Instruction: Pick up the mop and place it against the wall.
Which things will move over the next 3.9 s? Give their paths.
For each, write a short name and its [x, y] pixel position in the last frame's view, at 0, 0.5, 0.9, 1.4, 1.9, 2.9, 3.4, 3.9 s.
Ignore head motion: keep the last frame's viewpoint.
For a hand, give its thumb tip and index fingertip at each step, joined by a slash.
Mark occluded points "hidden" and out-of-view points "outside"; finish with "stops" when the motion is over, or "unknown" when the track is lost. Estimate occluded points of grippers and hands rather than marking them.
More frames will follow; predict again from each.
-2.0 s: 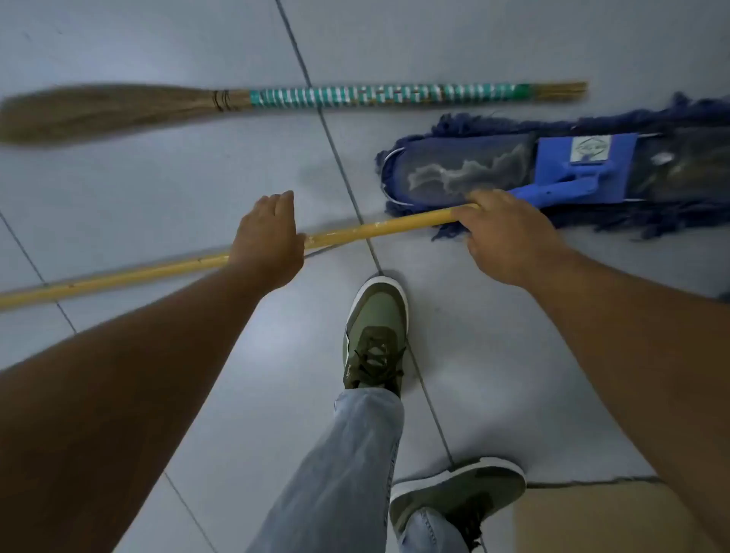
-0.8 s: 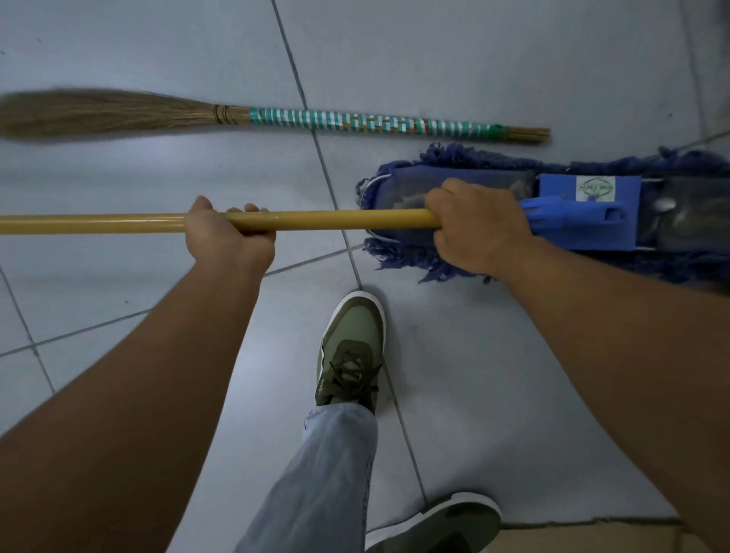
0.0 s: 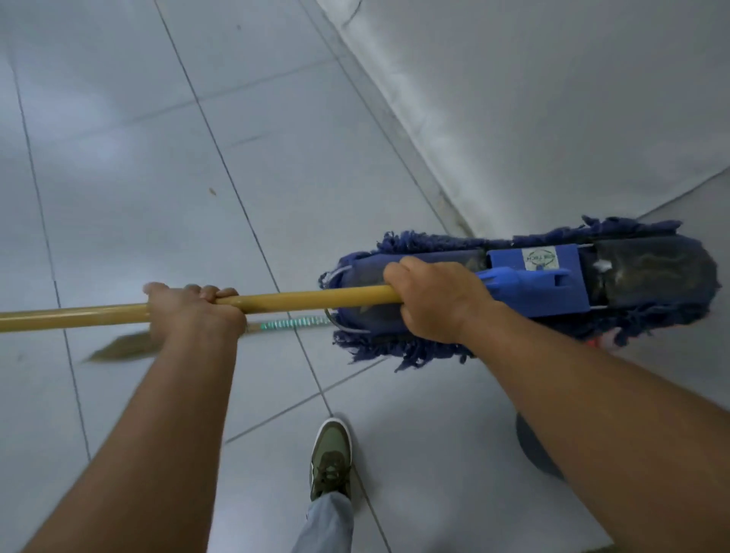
blue dust mop with yellow handle: [314, 300] [423, 222] outside hidden hidden hidden hidden hidden
left hand: [162, 276]/[181, 286] outside/[210, 29] unknown
right hand: [404, 296]/[397, 288] outside unknown

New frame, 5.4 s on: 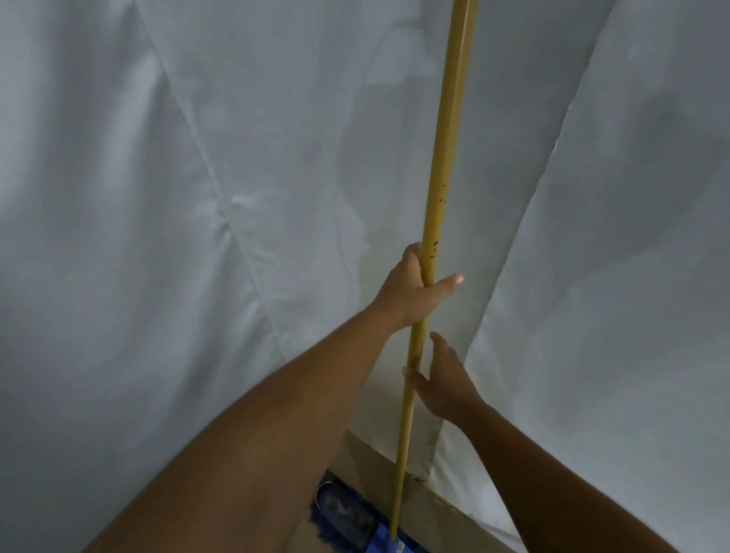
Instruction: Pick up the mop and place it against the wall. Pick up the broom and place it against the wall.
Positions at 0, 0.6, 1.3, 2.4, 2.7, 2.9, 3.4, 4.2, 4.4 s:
blue dust mop with yellow handle: [416, 345] [342, 391] stops
left hand: [463, 273]/[438, 258] [385, 251]/[322, 156] unknown
right hand: [405, 366]/[433, 331] [567, 287]/[625, 203] unknown

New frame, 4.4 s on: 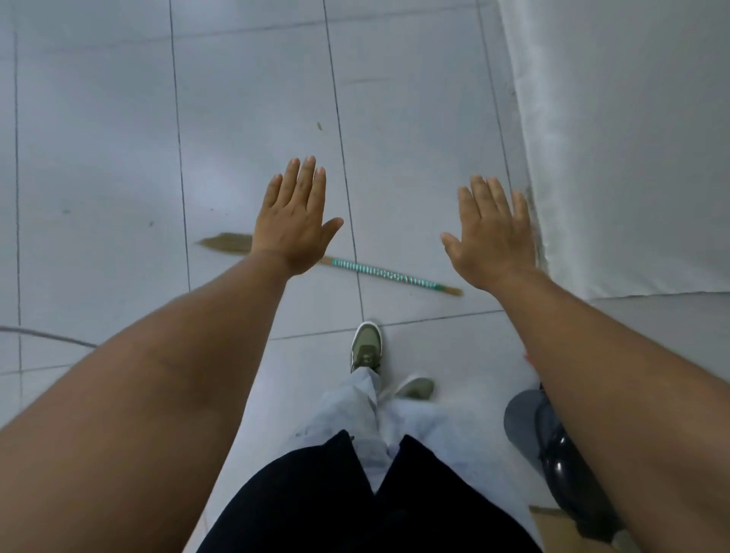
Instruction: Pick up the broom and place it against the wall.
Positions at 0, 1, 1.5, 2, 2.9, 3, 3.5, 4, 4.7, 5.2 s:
straw broom with green striped handle: [333, 261] [333, 261] [341, 265] [356, 229] [678, 52] outside outside outside outside outside
left hand: [337, 216]/[313, 167] [336, 271]/[339, 252] [333, 263]/[333, 260] [346, 221]/[348, 221] outside outside outside outside outside outside
right hand: [448, 234]/[468, 186] [401, 279]/[400, 271] [398, 281]/[396, 275] [429, 255]/[428, 250] outside outside outside outside outside outside

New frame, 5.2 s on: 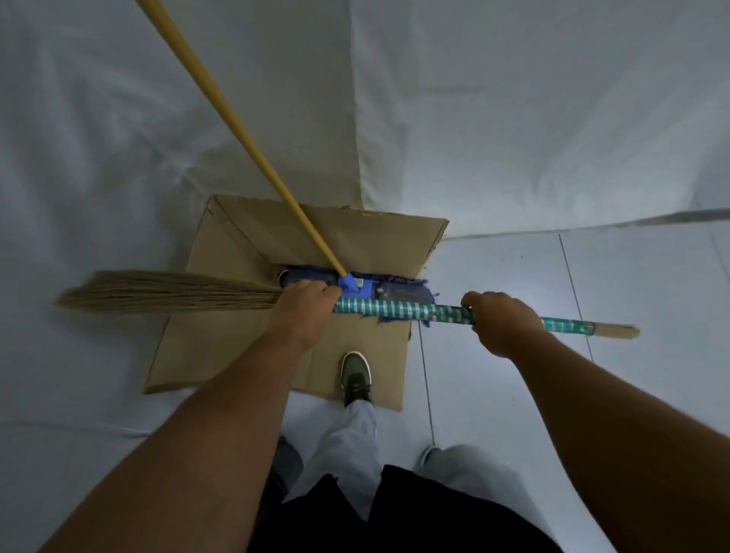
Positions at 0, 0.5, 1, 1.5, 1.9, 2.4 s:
straw broom with green striped handle: [346, 306] [370, 327] [383, 323] [389, 325] stops
left hand: [322, 304]/[330, 291] [347, 316]/[358, 299] [350, 319]/[357, 307] [359, 317]/[363, 294] [360, 325]/[363, 304] [354, 351]/[357, 330]
right hand: [473, 323]/[468, 311] [484, 327]/[476, 322] [476, 324]/[469, 320] [460, 322]/[457, 310] [449, 333]/[445, 321] [442, 353]/[437, 332]

